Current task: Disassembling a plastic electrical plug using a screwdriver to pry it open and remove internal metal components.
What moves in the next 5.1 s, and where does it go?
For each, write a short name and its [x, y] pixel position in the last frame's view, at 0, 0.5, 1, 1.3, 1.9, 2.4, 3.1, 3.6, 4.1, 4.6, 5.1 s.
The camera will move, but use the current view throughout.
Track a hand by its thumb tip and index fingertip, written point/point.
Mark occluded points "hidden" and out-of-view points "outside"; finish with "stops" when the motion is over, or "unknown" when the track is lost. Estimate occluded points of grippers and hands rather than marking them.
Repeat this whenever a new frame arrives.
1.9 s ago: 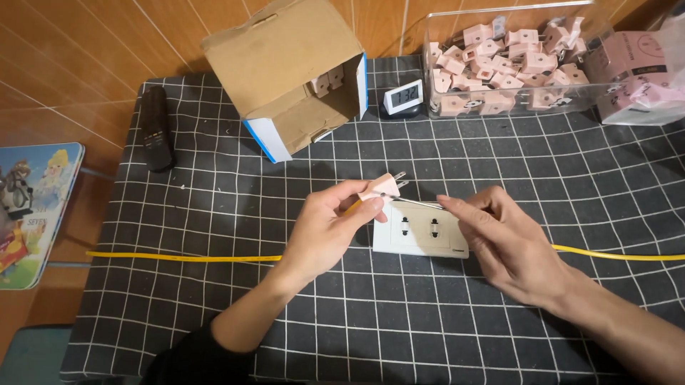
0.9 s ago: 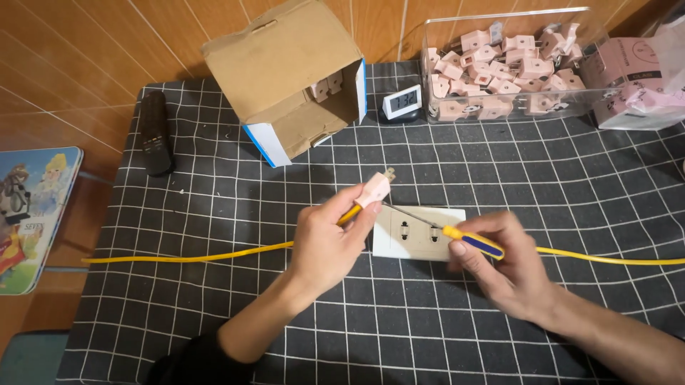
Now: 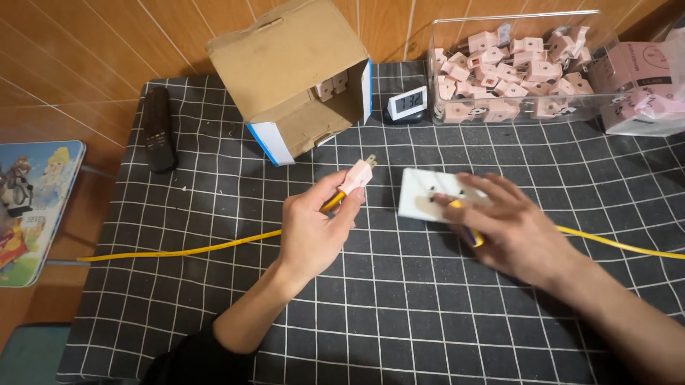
yellow and blue screwdriver: [462, 214] [505, 274] [476, 253] [467, 242] [471, 228] [465, 218] [466, 229] [470, 241] [463, 236] [462, 226] [461, 228]
white socket box: [441, 197] [476, 175] stops
yellow cable: [203, 249] [210, 258] [214, 257] [217, 255] [219, 256] stops
pink plug body: [358, 176] [387, 199] [396, 207] [391, 202] [394, 202] [389, 199] [390, 199] [395, 203] [390, 202] stops
left hand: [359, 192]/[359, 173] [380, 210]/[393, 197] [392, 223]/[397, 209] [389, 223]/[392, 204] [394, 227]/[396, 206] [390, 223]/[388, 201] [390, 224]/[391, 203] [391, 227]/[394, 206] [392, 227]/[392, 208] [388, 224]/[385, 203] [392, 224]/[385, 203]
right hand: [460, 237]/[443, 214] [484, 275]/[475, 249] [473, 265]/[490, 256] [472, 259]/[482, 248] [487, 244]/[488, 228] [471, 235]/[475, 227] [475, 245]/[484, 232] [485, 253]/[488, 244] [487, 250]/[483, 264] [483, 231]/[463, 220] [478, 238]/[484, 222]

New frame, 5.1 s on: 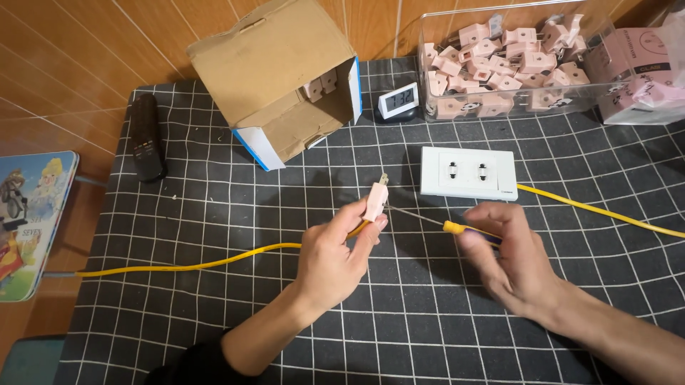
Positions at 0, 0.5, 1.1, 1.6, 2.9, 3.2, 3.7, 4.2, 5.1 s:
yellow and blue screwdriver: [454, 228] [453, 225] [454, 222] [457, 223] [455, 222] [457, 226] [474, 215] [454, 229] [492, 212]
pink plug body: [376, 201] [376, 202] [378, 203] [381, 204] [380, 203] [382, 204] [391, 211] [379, 202] [395, 215]
left hand: [382, 227]/[374, 205] [381, 226]/[374, 204] [383, 227]/[377, 205] [385, 228]/[378, 206] [383, 227]/[377, 205] [388, 230]/[380, 204] [394, 236]/[386, 207] [383, 228]/[378, 201] [385, 233]/[393, 217]
right hand: [472, 238]/[477, 220] [470, 233]/[467, 217] [479, 226]/[464, 221] [479, 212]/[478, 215] [477, 222]/[470, 215] [458, 237]/[475, 213] [463, 232]/[481, 212] [470, 244]/[465, 231] [511, 210]/[534, 180]

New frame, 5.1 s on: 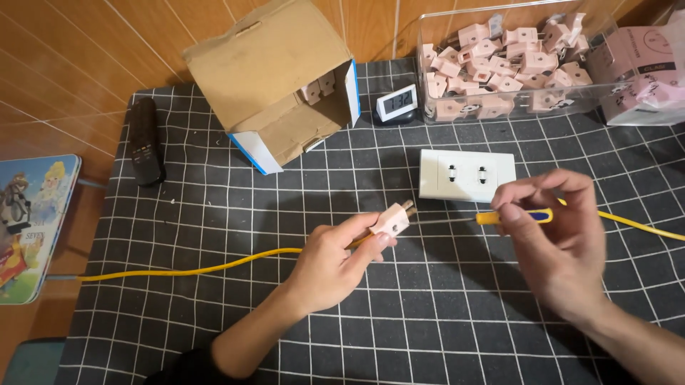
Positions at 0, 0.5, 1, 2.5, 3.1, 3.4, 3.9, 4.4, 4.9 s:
yellow and blue screwdriver: [490, 217] [462, 262] [449, 267] [453, 263] [458, 257] [482, 264] [481, 233] [486, 252] [475, 264]
pink plug body: [392, 220] [401, 252] [411, 266] [405, 268] [401, 247] stops
metal plug prong: hidden hidden hidden [425, 270] [416, 259] [415, 255] [405, 231] [405, 238] [385, 223]
left hand: [381, 239]/[390, 222] [385, 254]/[396, 266] [397, 263]/[401, 280] [374, 241]/[364, 218] [393, 266]/[397, 264] [396, 263]/[398, 275] [384, 244]/[396, 233] [379, 244]/[384, 245] [369, 239]/[371, 247]
right hand: [509, 215]/[533, 185] [441, 284]/[419, 236] [421, 285]/[407, 254] [424, 282]/[413, 263] [426, 271]/[421, 252] [481, 223]/[461, 236] [499, 244]/[500, 224] [497, 266]/[511, 249] [471, 280]/[479, 290]

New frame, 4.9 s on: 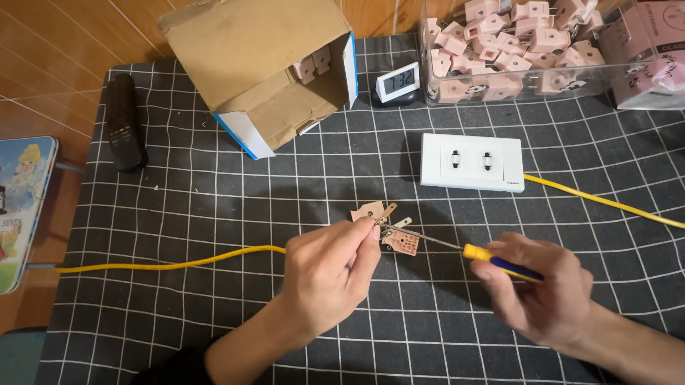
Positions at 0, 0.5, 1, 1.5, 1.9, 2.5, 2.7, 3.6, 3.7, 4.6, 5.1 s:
yellow and blue screwdriver: [479, 255] [477, 251] [475, 246] [475, 248] [473, 249] [478, 229] [482, 201] [485, 257] [484, 255] [471, 249] [470, 242]
metal plug prong: [386, 212] [385, 209] [381, 205] [381, 205] [378, 203] [407, 204] stops
metal plug prong: [399, 225] [398, 222] [398, 218] [398, 218] [398, 219] [394, 233] [395, 228] [389, 209] [390, 209] [384, 207] [385, 206]
left hand: [370, 229]/[372, 237] [369, 229]/[370, 228] [366, 224]/[368, 220] [368, 226]/[368, 221] [369, 226]/[368, 221] [374, 233]/[380, 224] [380, 241]/[379, 233] [372, 228]/[372, 235] [373, 230]/[371, 238] [369, 230]/[370, 234] [370, 229]/[370, 230]
right hand: [475, 272]/[482, 280] [497, 270]/[501, 256] [492, 260]/[495, 236] [497, 264]/[503, 240] [480, 269]/[494, 251] [488, 244]/[504, 239] [501, 220]/[500, 208] [486, 274]/[499, 248] [484, 273]/[499, 250] [481, 263]/[484, 254] [484, 258]/[483, 253]

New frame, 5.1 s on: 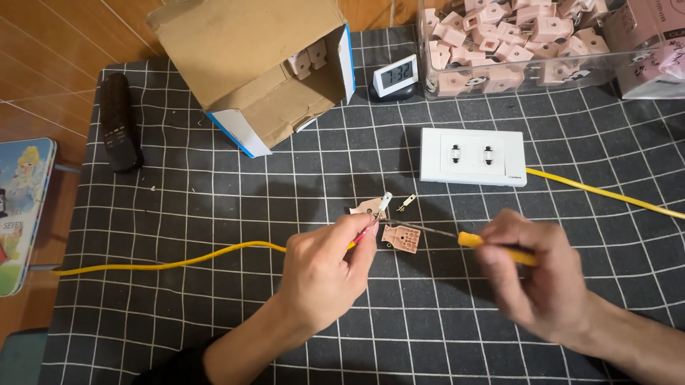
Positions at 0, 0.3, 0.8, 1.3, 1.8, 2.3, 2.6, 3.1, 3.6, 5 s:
yellow and blue screwdriver: [471, 240] [466, 251] [486, 211] [479, 248] [481, 295] [481, 288] [485, 286] [488, 288] [494, 281] [494, 297]
yellow cable: [193, 260] [190, 255] [177, 258] [192, 270] [201, 280] [204, 276] [204, 284] [204, 289] [201, 281] [202, 283]
metal plug prong: [383, 204] hidden hidden hidden [330, 227] stops
left hand: [369, 227]/[369, 229] [370, 227]/[371, 228] [357, 211]/[356, 217] [382, 249]/[391, 251] [408, 287]/[409, 286] [409, 287]/[411, 285] [411, 291]/[412, 302] [410, 290]/[415, 303] [401, 284]/[417, 272] [402, 284]/[426, 275]
right hand: [486, 256]/[484, 250] [485, 260]/[475, 265] [504, 216]/[493, 202] [450, 263]/[450, 257] [425, 302]/[424, 264] [432, 296]/[422, 280] [438, 304]/[422, 296] [439, 307]/[431, 299] [445, 288]/[434, 281] [443, 310]/[440, 297]

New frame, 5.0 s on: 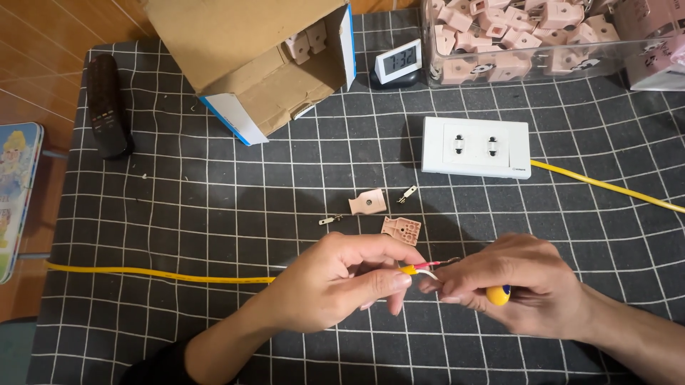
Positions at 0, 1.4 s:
left hand: [405, 279]/[429, 269] [398, 264]/[418, 256]
right hand: [446, 306]/[443, 293] [444, 290]/[441, 254]

